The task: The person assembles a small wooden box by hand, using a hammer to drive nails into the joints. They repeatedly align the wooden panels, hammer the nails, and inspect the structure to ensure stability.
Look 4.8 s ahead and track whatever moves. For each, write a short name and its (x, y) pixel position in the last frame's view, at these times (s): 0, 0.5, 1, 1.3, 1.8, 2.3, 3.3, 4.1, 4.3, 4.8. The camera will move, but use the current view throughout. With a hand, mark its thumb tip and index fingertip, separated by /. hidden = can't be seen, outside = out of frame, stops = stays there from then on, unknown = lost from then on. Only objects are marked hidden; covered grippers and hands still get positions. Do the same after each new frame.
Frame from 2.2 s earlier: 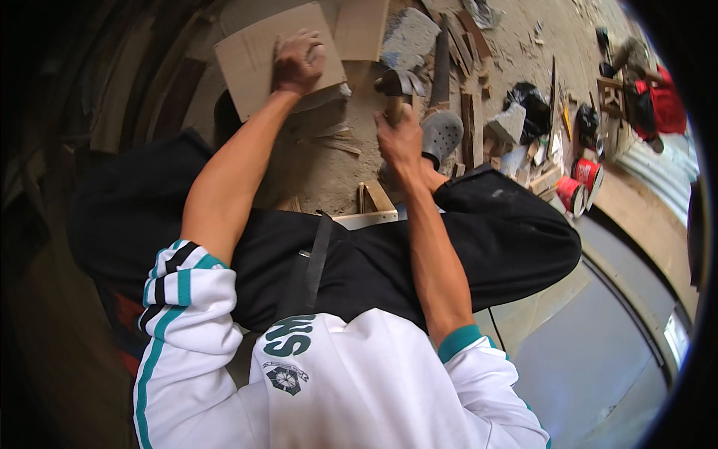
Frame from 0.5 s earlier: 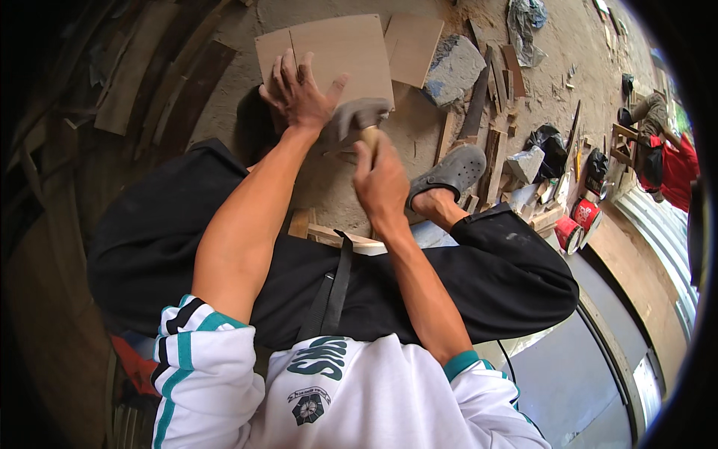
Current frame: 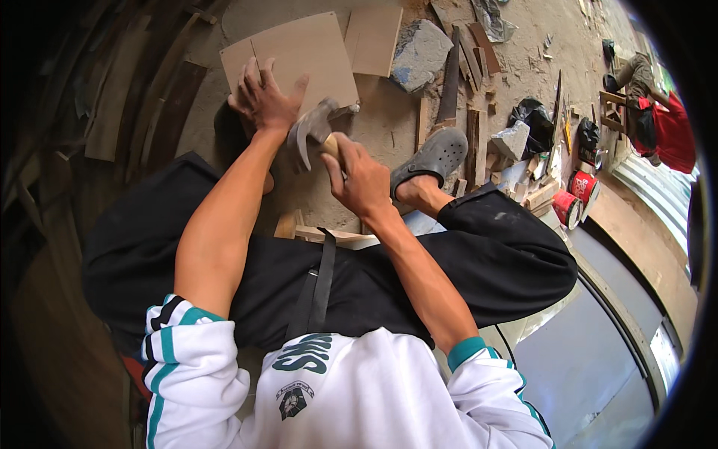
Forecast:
small wooden box: (292, 67) (293, 67) (292, 68) (291, 66) (290, 69) (292, 64) (307, 68) (306, 67) (310, 64) (288, 55)
claw hammer with wooden handle: (328, 143) (357, 140) (397, 119) (381, 125) (382, 116) (411, 123) (356, 163) (360, 160) (363, 158) (372, 160)
left hand: (309, 78)/(272, 58) (308, 76)/(272, 56) (311, 76)/(274, 57) (309, 74)/(274, 55) (309, 75)/(275, 56) (307, 73)/(272, 53) (347, 95)/(346, 90) (328, 100)/(348, 64) (334, 89)/(353, 55) (319, 28)/outside
right hand: (327, 159)/(339, 137) (356, 151)/(366, 139) (390, 119)/(385, 125) (379, 126)/(381, 127) (373, 116)/(377, 119) (407, 122)/(403, 134) (346, 160)/(343, 160) (347, 149)/(350, 152) (348, 148)/(348, 153) (357, 146)/(357, 155)

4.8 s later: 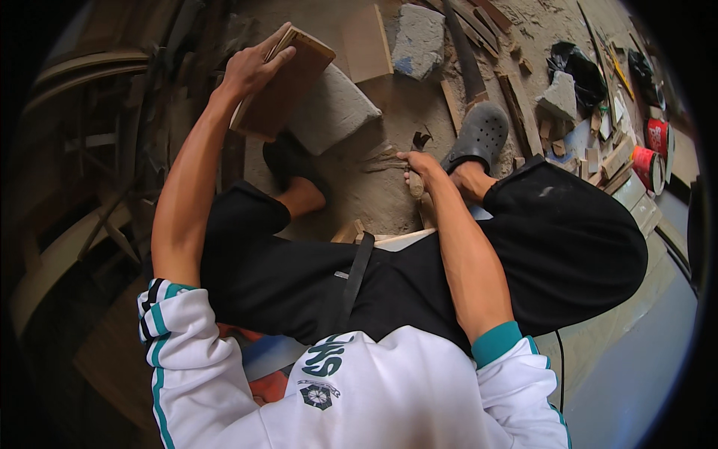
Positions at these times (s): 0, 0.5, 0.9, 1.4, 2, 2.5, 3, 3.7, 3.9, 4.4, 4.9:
small wooden box: (280, 85) (264, 76) (257, 63) (274, 62) (292, 167) (270, 165) (273, 165) (313, 115) (323, 114) (312, 109) (313, 119)
claw hammer with wooden handle: (417, 163) (417, 158) (416, 158) (416, 162) (414, 175) hidden hidden (427, 151) (424, 153) (414, 159) (400, 119)
left hand: (292, 52)/(288, 28) (271, 35)/(271, 15) (274, 33)/(244, 12) (273, 81)/(250, 29) (297, 197)/(276, 114) (280, 209)/(235, 143) (276, 201)/(247, 110) (325, 124)/(351, 89) (337, 113)/(361, 96) (339, 107)/(352, 107) (332, 97)/(344, 96)
right hand: (397, 152)/(401, 162) (400, 154)/(405, 164) (400, 155)/(405, 165) (397, 156)/(404, 165) (398, 155)/(397, 157) (396, 146)/(393, 150) (397, 145)/(394, 149) (415, 145)/(422, 150) (412, 150)/(417, 153) (407, 161)/(406, 163) (385, 122)/(396, 127)

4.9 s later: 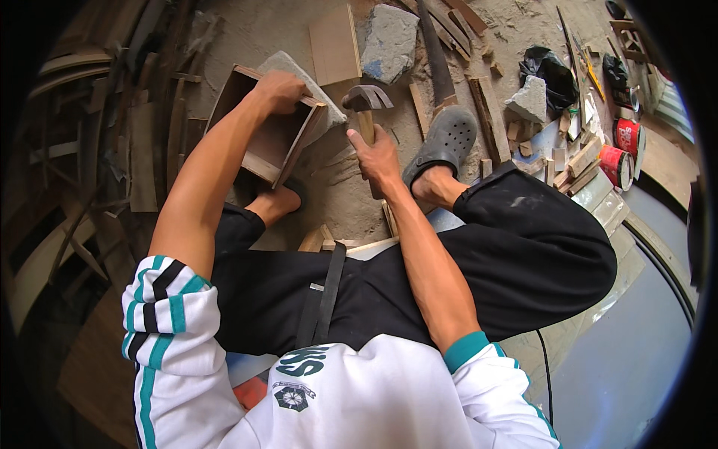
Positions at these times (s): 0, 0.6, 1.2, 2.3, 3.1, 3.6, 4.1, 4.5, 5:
claw hammer with wooden handle: (367, 127) (359, 125) (355, 130) (349, 126) (357, 124) (350, 124) (349, 121) stops

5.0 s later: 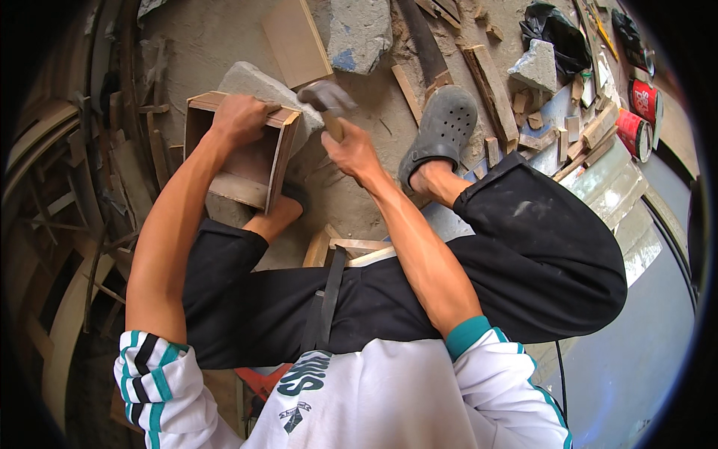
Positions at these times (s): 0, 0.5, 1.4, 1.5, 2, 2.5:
small wooden box: (241, 150) (239, 150) (219, 232) (221, 253) (260, 300) (257, 181)
claw hammer with wooden handle: (332, 123) (326, 124) (329, 129) (316, 138) (322, 178) (349, 158)
left hand: (259, 121)/(266, 114) (255, 123)/(273, 109) (200, 238)/(205, 220) (205, 261)/(208, 247) (245, 301)/(252, 292) (173, 198)/(177, 163)
right hand: (327, 134)/(332, 136) (326, 136)/(329, 134) (304, 145)/(313, 143) (294, 158)/(305, 151) (298, 187)/(301, 182) (321, 156)/(332, 157)

